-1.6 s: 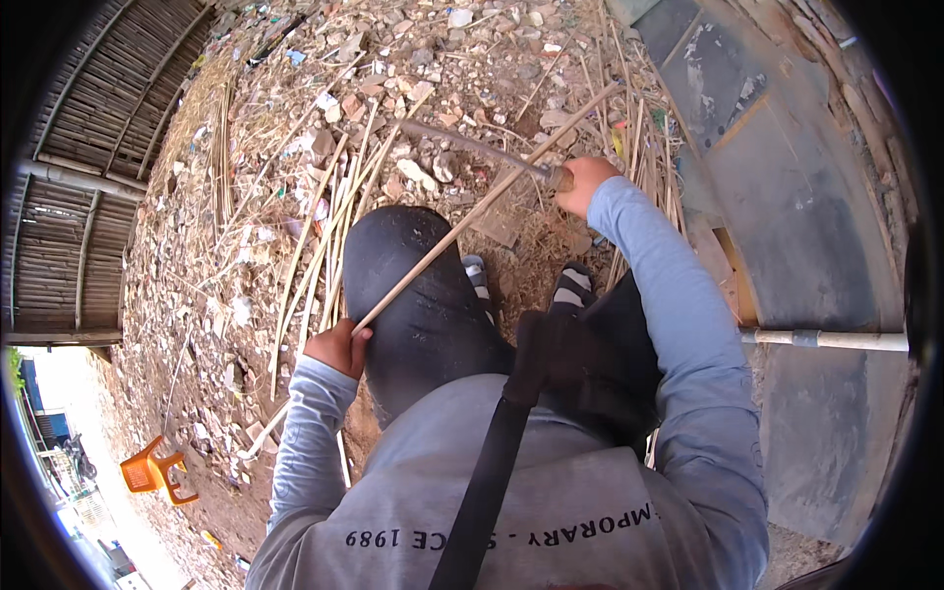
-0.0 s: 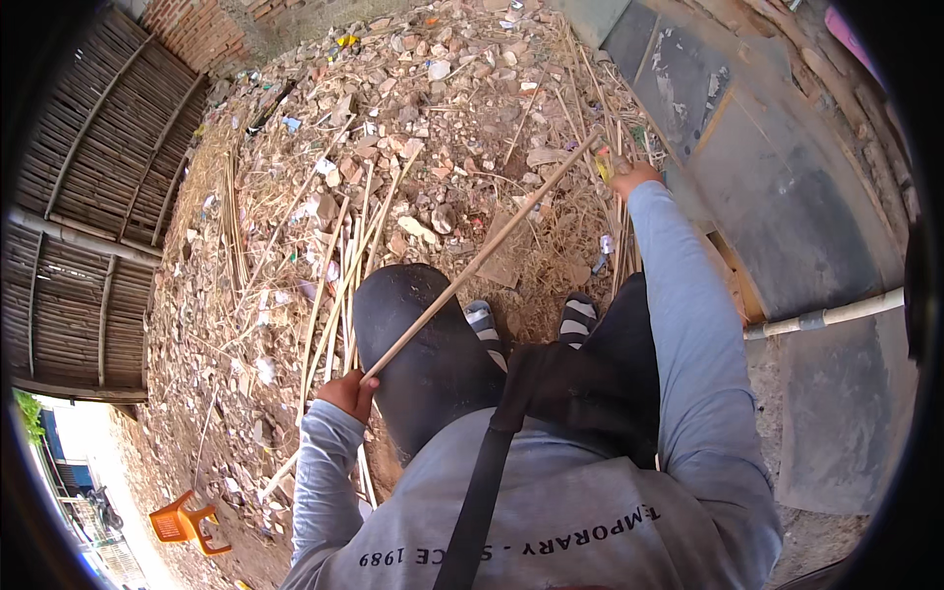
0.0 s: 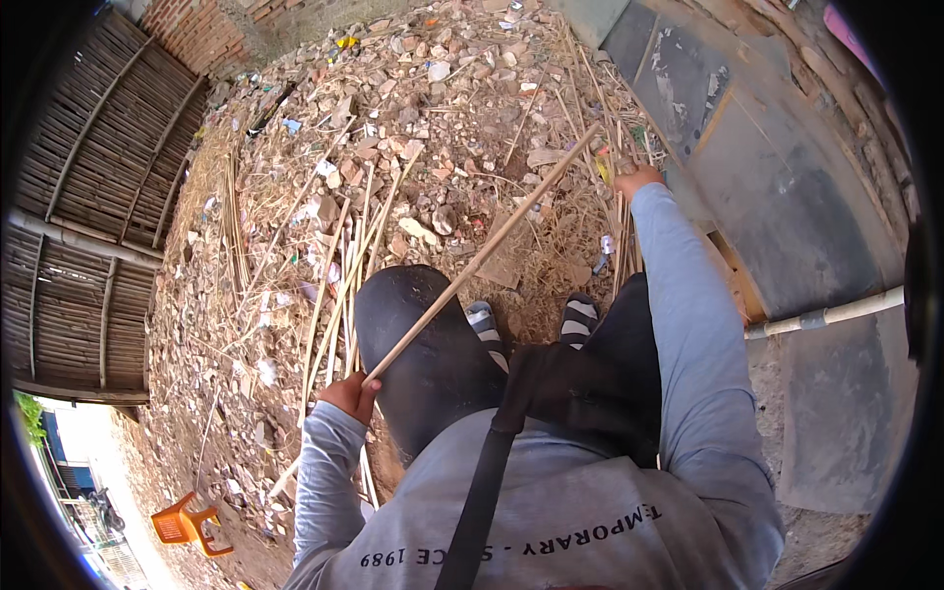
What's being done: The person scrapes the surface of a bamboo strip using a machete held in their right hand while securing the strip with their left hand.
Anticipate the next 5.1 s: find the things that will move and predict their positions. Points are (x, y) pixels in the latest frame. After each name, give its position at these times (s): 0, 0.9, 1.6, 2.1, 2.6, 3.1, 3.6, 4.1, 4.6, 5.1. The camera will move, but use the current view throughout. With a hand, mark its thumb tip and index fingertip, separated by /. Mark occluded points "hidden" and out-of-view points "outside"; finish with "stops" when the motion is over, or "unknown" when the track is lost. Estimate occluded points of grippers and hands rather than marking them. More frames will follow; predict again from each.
machete with wooden handle: (609, 133) (445, 231) (455, 213) (445, 224) (422, 274) (441, 268) (441, 249) (445, 241) (428, 253) (458, 213)
left hand: (377, 380)/(364, 388) (387, 376)/(372, 386) (390, 373)/(375, 380) (389, 372)/(374, 379) (388, 375)/(371, 381) (393, 379)/(376, 381) stops
right hand: (617, 181)/(627, 178) (520, 258)/(521, 241) (526, 246)/(531, 232) (522, 251)/(525, 237) (511, 273)/(513, 259) (525, 273)/(526, 259) (523, 272)/(524, 254) (521, 262)/(524, 247) (512, 271)/(513, 256) (531, 246)/(532, 236)

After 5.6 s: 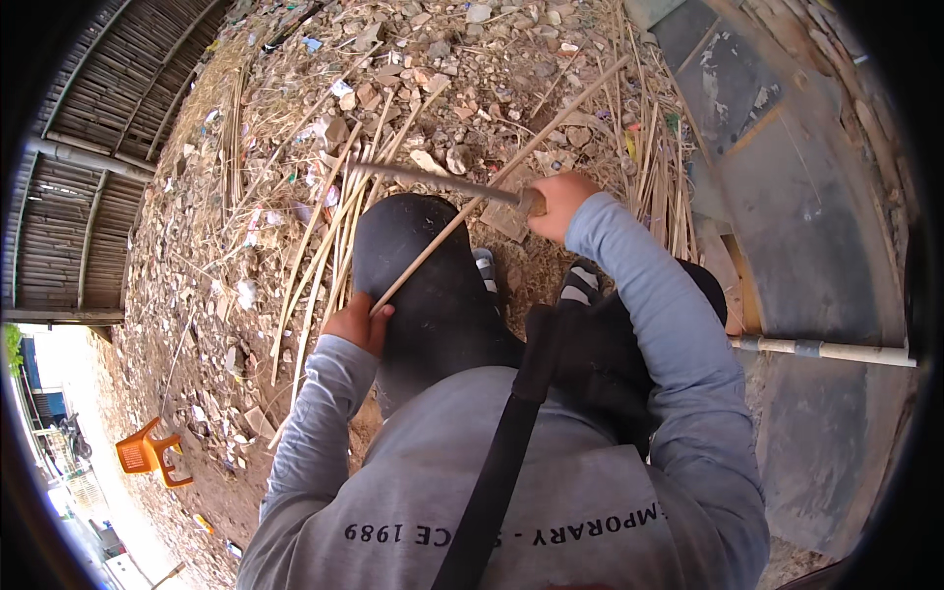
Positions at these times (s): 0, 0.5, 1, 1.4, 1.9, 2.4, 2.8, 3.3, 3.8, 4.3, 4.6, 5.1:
machete with wooden handle: (450, 183) (467, 174) (466, 177) (449, 178) (485, 145) (488, 169) (459, 171) (463, 180) (441, 202) (461, 171) (452, 188) (453, 182)
right hand: (538, 214)/(540, 197) (551, 212)/(552, 198) (551, 211)/(554, 194) (538, 209)/(541, 197) (554, 193)/(561, 183) (542, 211)/(545, 195) (545, 206)/(547, 190) (549, 215)/(551, 199) (538, 220)/(540, 201) (546, 206)/(554, 195) stops

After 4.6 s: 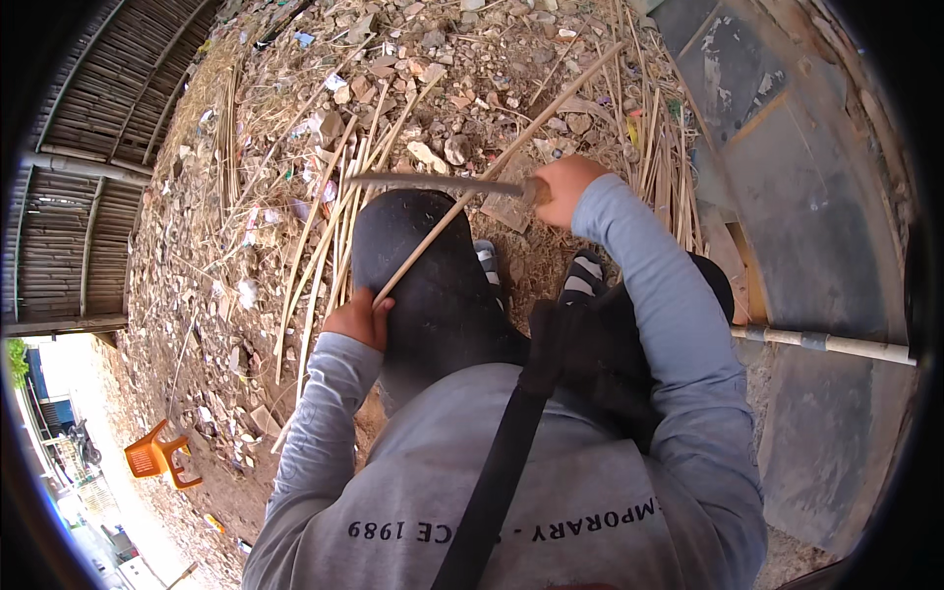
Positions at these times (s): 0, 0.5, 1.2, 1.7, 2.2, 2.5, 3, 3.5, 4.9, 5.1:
machete with wooden handle: (450, 183) (451, 176) (453, 175) (441, 193) (450, 179) (429, 208) (478, 135) (451, 168) (458, 141) (465, 149)
right hand: (541, 209)/(545, 195) (545, 206)/(548, 190) (546, 212)/(545, 195) (539, 219)/(538, 198) (541, 214)/(544, 199) (528, 214)/(532, 201) (556, 184)/(559, 172) (538, 201)/(541, 187) (546, 193)/(550, 175) (542, 195)/(548, 186)

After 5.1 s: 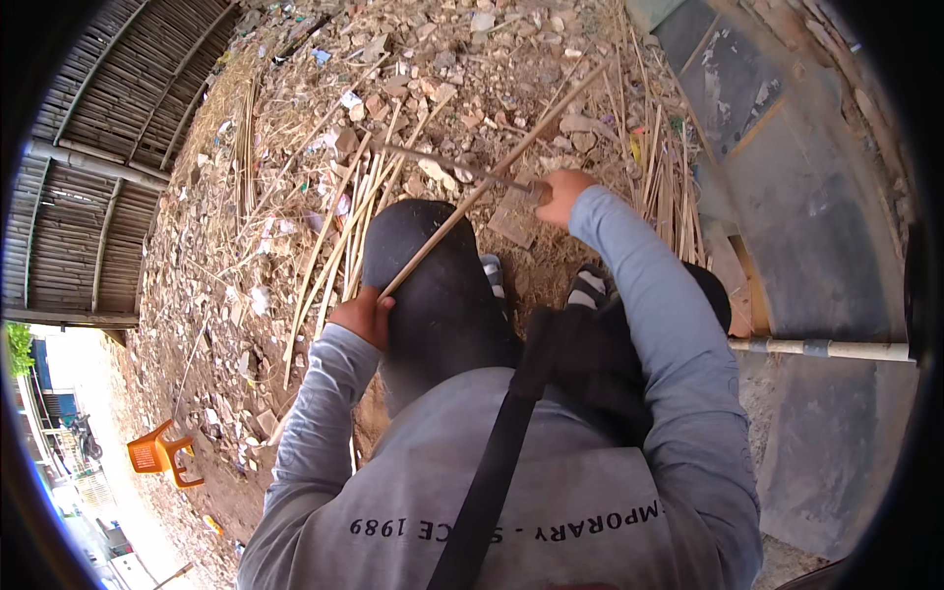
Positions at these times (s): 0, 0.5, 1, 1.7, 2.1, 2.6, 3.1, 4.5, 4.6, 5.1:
long flat bamboo strip: (450, 223) (448, 231) (447, 235) (448, 222) (456, 228) (476, 211) (468, 202) (470, 214) (464, 215) (474, 205)
machete with wooden handle: (465, 167) (488, 143) (445, 192) (503, 106) (522, 88) (555, 85) (430, 192) (477, 161) (455, 177) (483, 145)
left hand: (389, 303)/(374, 305) (382, 304)/(366, 307) (379, 307)/(363, 312) (382, 303)/(368, 311) (373, 322)/(358, 310) (340, 357)/(329, 354) (356, 347)/(350, 357) (372, 321)/(352, 336) (368, 323)/(351, 339) (372, 316)/(356, 332)
right hand: (538, 208)/(544, 201) (560, 190)/(565, 180) (533, 216)/(538, 205) (529, 188)/(532, 177) (531, 167)/(526, 147) (547, 147)/(548, 131) (515, 214)/(525, 195) (542, 204)/(548, 184) (529, 215)/(533, 193) (545, 201)/(548, 189)

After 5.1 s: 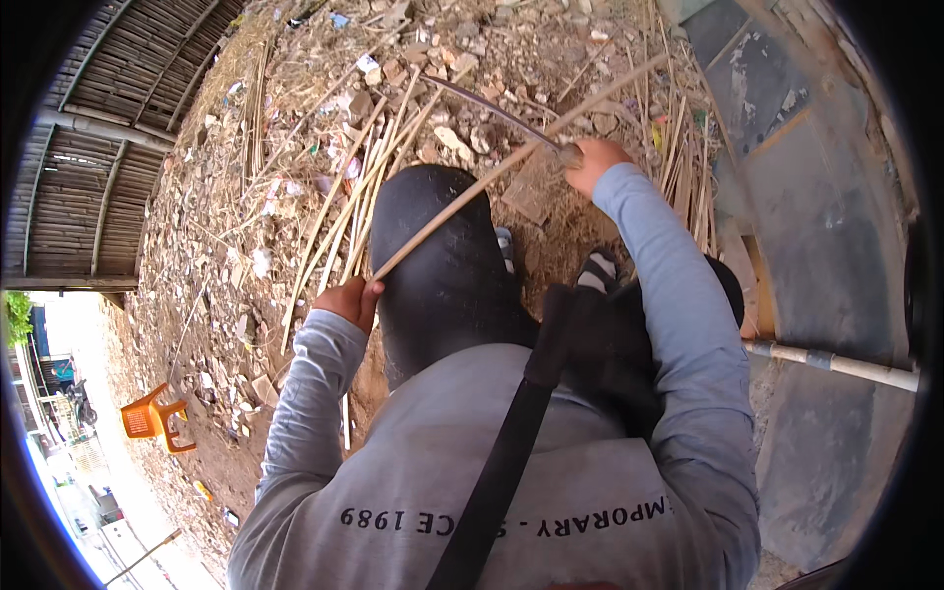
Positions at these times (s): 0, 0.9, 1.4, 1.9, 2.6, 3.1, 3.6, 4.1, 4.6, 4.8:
long flat bamboo strip: (491, 176) (489, 173) (497, 164) (503, 159) (515, 147) (511, 143) (500, 150) stops
machete with wooden handle: (504, 115) (475, 147) (523, 105) (529, 103) (493, 144) (517, 115) (491, 128) (466, 153) (520, 106) (495, 122)
right hand: (565, 178)/(568, 166) (563, 184)/(565, 168) (577, 169)/(582, 159) (587, 161)/(591, 151) (581, 177)/(583, 164) (587, 168)/(587, 153) (566, 183)/(565, 166) (557, 184)/(556, 168) (574, 167)/(577, 154) (570, 170)/(573, 156)

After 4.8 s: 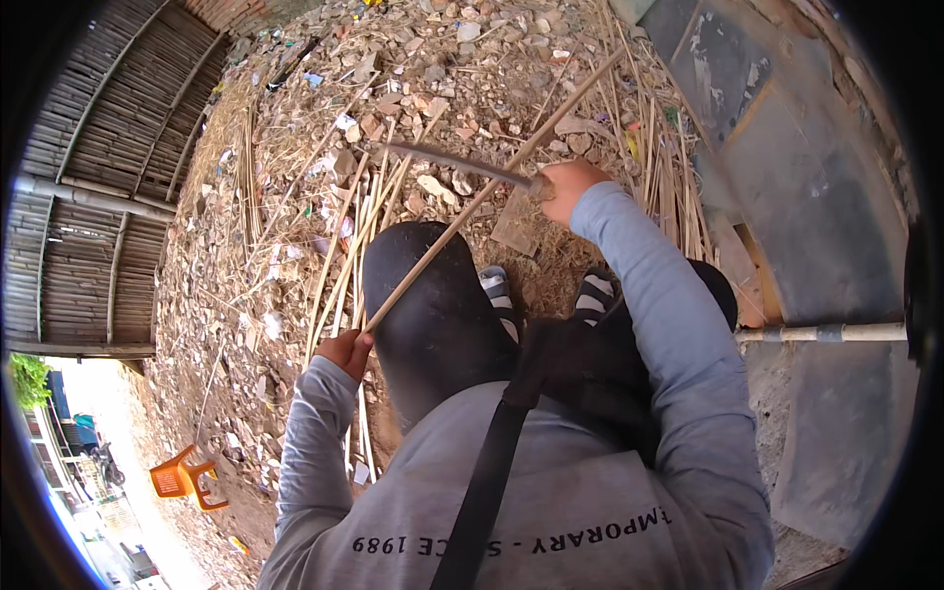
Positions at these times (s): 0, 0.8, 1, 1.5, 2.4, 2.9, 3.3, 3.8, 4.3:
long flat bamboo strip: (482, 195) (490, 196) (487, 201) (488, 207) (483, 214) (486, 212) (486, 207) (485, 186) (448, 224)
machete with wooden handle: (472, 165) (518, 130) (467, 210) (494, 167) (486, 184) (530, 137) (559, 118) (592, 72) (589, 61)
left hand: (370, 332)/(362, 343) (368, 336)/(361, 352) (365, 347)/(356, 364) (367, 346)/(358, 357) (359, 347)/(352, 358) (362, 343)/(355, 350) (362, 343)/(357, 348) (358, 350)/(358, 367) (355, 343)/(342, 346)
right hand: (551, 201)/(552, 186) (582, 178)/(585, 170) (558, 217)/(560, 202) (566, 209)/(565, 195) (561, 219)/(563, 200) (579, 181)/(582, 169) (593, 174)/(595, 163) (614, 143)/(623, 131) (577, 132)/(582, 129)

